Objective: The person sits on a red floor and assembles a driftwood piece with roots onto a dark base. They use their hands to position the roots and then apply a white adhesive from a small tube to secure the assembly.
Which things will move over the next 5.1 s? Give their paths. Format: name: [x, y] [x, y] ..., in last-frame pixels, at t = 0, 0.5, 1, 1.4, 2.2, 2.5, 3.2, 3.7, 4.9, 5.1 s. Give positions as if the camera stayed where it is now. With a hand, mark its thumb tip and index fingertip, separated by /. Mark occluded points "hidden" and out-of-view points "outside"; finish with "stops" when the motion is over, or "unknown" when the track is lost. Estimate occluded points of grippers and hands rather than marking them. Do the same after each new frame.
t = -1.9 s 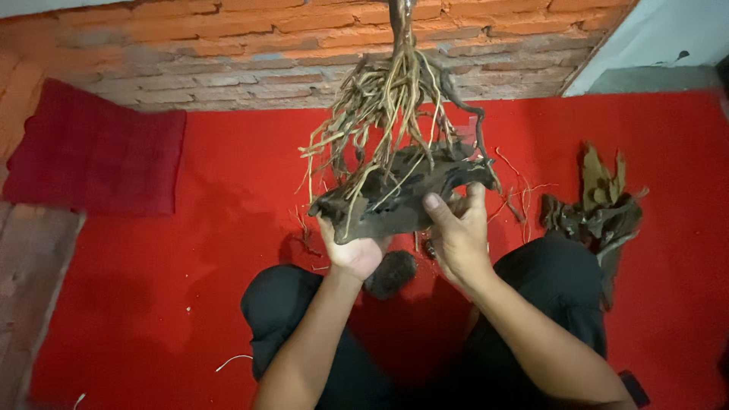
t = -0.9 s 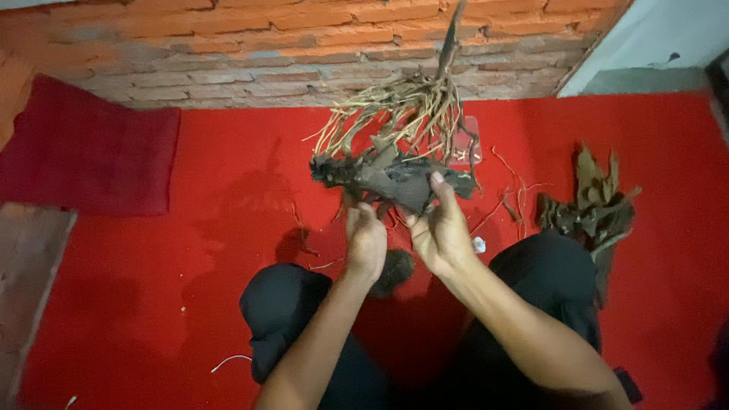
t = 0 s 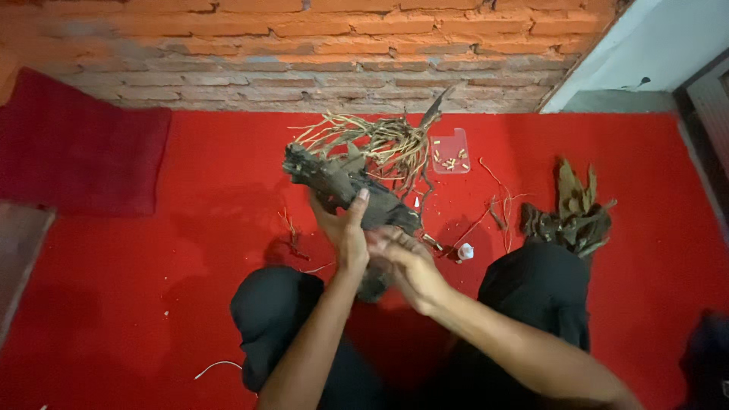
dark driftwood piece with roots: [359, 173] [372, 206] [381, 183] [378, 164] [344, 165] stops
small white glue bottle: [465, 252] [465, 252] [462, 245] [450, 210] [412, 173] [417, 145] [413, 154] [414, 155] [407, 161] [406, 163]
left hand: [367, 192]/[314, 184] [388, 215]/[338, 192] [398, 200]/[338, 176] [391, 184]/[339, 159] [359, 174]/[309, 165] [360, 169]/[320, 158] [359, 168]/[315, 144] [361, 178]/[294, 149] [362, 189]/[298, 163] [362, 186]/[297, 162]
right hand: [374, 241]/[378, 238] [474, 227]/[480, 210] [460, 258]/[461, 250] [450, 223]/[449, 213] [410, 180]/[416, 175] [414, 161]/[417, 145] [410, 179]/[412, 160] [406, 179]/[410, 160] [404, 184]/[404, 165] [405, 184]/[405, 166]

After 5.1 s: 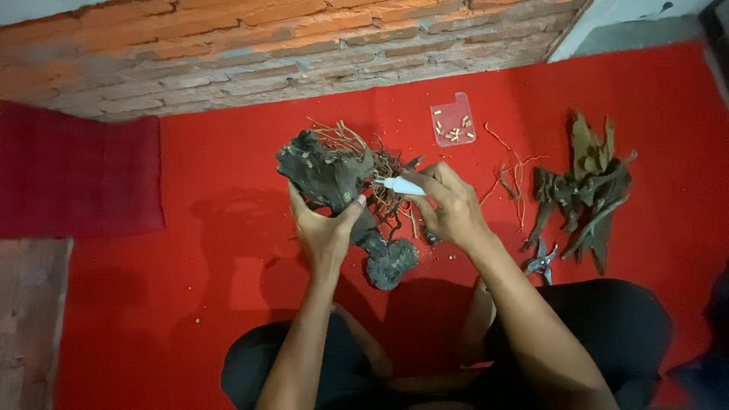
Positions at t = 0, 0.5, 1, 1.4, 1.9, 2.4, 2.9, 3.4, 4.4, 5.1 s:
dark driftwood piece with roots: [337, 177] [337, 177] [337, 176] [336, 176] [339, 181] [344, 181] [354, 175] [349, 178] [327, 158] [358, 153]
small white glue bottle: [403, 186] [402, 186] [402, 186] [404, 185] [442, 158] [459, 175] [451, 198] [450, 199] hidden [444, 212]
left hand: [361, 203]/[291, 182] [361, 207]/[292, 180] [360, 203]/[290, 180] [357, 206]/[290, 184] [357, 191]/[300, 167] [362, 198]/[306, 167] [366, 187]/[302, 168] [365, 195]/[309, 176] [339, 175]/[293, 165] [371, 186]/[335, 166]
right hand: [405, 194]/[403, 175] [404, 196]/[402, 178] [405, 195]/[404, 179] [404, 195]/[402, 176] [432, 167]/[446, 141] [452, 179]/[462, 172] [446, 195]/[455, 192] [445, 199]/[456, 193] [404, 204]/[404, 199] [381, 174]/[374, 169]

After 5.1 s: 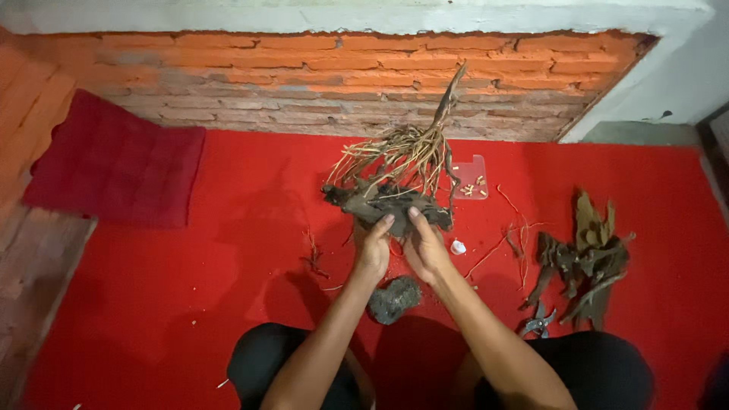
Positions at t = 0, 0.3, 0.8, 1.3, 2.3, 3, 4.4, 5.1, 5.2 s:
dark driftwood piece with roots: [393, 182] [399, 182] [403, 182] [434, 180] [436, 181] [429, 186] [431, 182] [424, 183] [424, 184]
left hand: [400, 211]/[370, 191] [399, 213]/[375, 193] [408, 217]/[385, 196] [402, 248]/[397, 241] [384, 206]/[385, 204] [392, 219]/[389, 214] [410, 228]/[403, 207] [398, 219]/[401, 213] [396, 219]/[400, 212]
right hand: [410, 203]/[403, 199] [409, 203]/[405, 198] [417, 211]/[414, 205] [444, 212]/[441, 203] [439, 209]/[439, 197] [436, 232]/[440, 212] [434, 214]/[440, 206] [427, 212]/[433, 202] [426, 216]/[432, 207]

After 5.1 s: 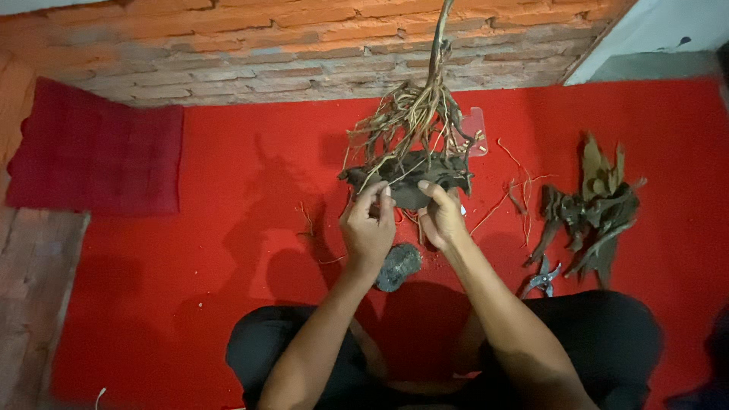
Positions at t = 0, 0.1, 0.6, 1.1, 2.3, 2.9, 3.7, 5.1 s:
dark driftwood piece with roots: [410, 148] [410, 148] [410, 150] [408, 152] [412, 152] [408, 155] [405, 156] [397, 160]
left hand: [382, 191]/[386, 184] [381, 191]/[384, 183] [397, 201]/[401, 194] [406, 208]/[401, 192] [418, 219]/[409, 191] [403, 209]/[400, 193] [402, 206]/[408, 194] [401, 204]/[402, 199]
right hand: [416, 179]/[424, 167] [416, 183]/[423, 172] [418, 185]/[425, 170] [420, 185]/[420, 171] [433, 189]/[424, 177] [421, 193]/[421, 186] [414, 196]/[420, 187] [400, 198]/[406, 181]

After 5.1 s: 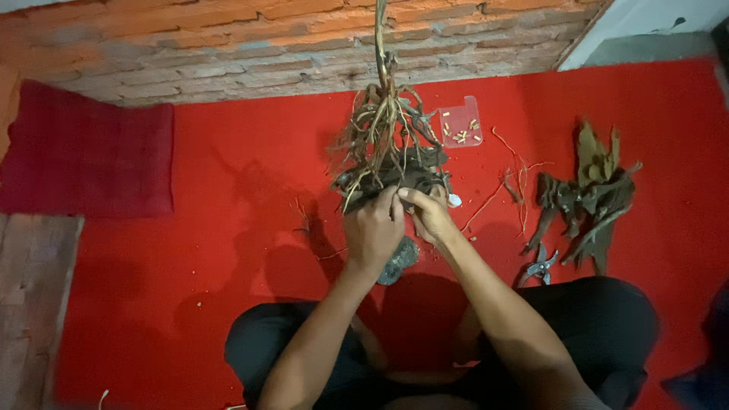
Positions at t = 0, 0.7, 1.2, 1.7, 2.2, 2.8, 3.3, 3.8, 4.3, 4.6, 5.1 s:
dark driftwood piece with roots: [388, 151] [390, 153] [394, 150] [396, 149] [405, 143] [400, 144] [389, 153] [374, 153] [377, 154] [381, 152] [387, 159]
left hand: [393, 197]/[394, 191] [385, 199]/[384, 193] [405, 209]/[400, 198] [423, 216]/[403, 185] [403, 224]/[404, 227] [348, 177]/[375, 167] [386, 203]/[374, 175] [359, 201]/[351, 183] [368, 207]/[351, 179] [375, 221]/[355, 190] [403, 231]/[388, 196]
right hand: [393, 190]/[399, 172] [409, 192]/[415, 180] [410, 187]/[414, 177] [412, 177]/[408, 173] [426, 171]/[418, 165] [432, 170]/[418, 163] [425, 182]/[406, 172] [398, 192]/[397, 171] [392, 192]/[396, 172] [396, 195]/[396, 173] [409, 204]/[406, 180]

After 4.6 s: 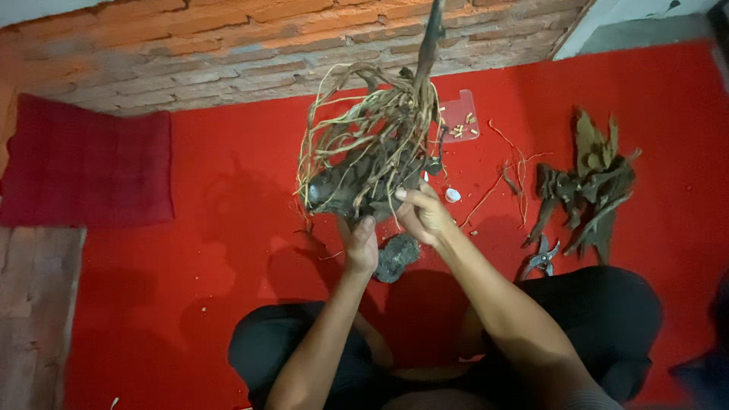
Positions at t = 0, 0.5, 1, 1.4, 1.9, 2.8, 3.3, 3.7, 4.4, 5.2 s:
dark driftwood piece with roots: [376, 150] [383, 157] [375, 154] [368, 153] [359, 155] [352, 152] [354, 152] [358, 152] [370, 151] [337, 155]
left hand: [372, 219]/[351, 190] [400, 228]/[384, 193] [381, 219]/[365, 187] [354, 215]/[354, 194] [302, 197]/[321, 176] [290, 196]/[312, 177] [293, 193]/[319, 172] [310, 193]/[321, 179] [389, 217]/[369, 178] [383, 210]/[363, 196]
right hand: [392, 193]/[392, 170] [407, 201]/[402, 177] [400, 198]/[395, 172] [393, 192]/[388, 167] [377, 198]/[376, 171] [372, 198]/[388, 175] [372, 196]/[391, 173] [381, 192]/[391, 178] [421, 190]/[406, 177] [397, 176]/[389, 178]

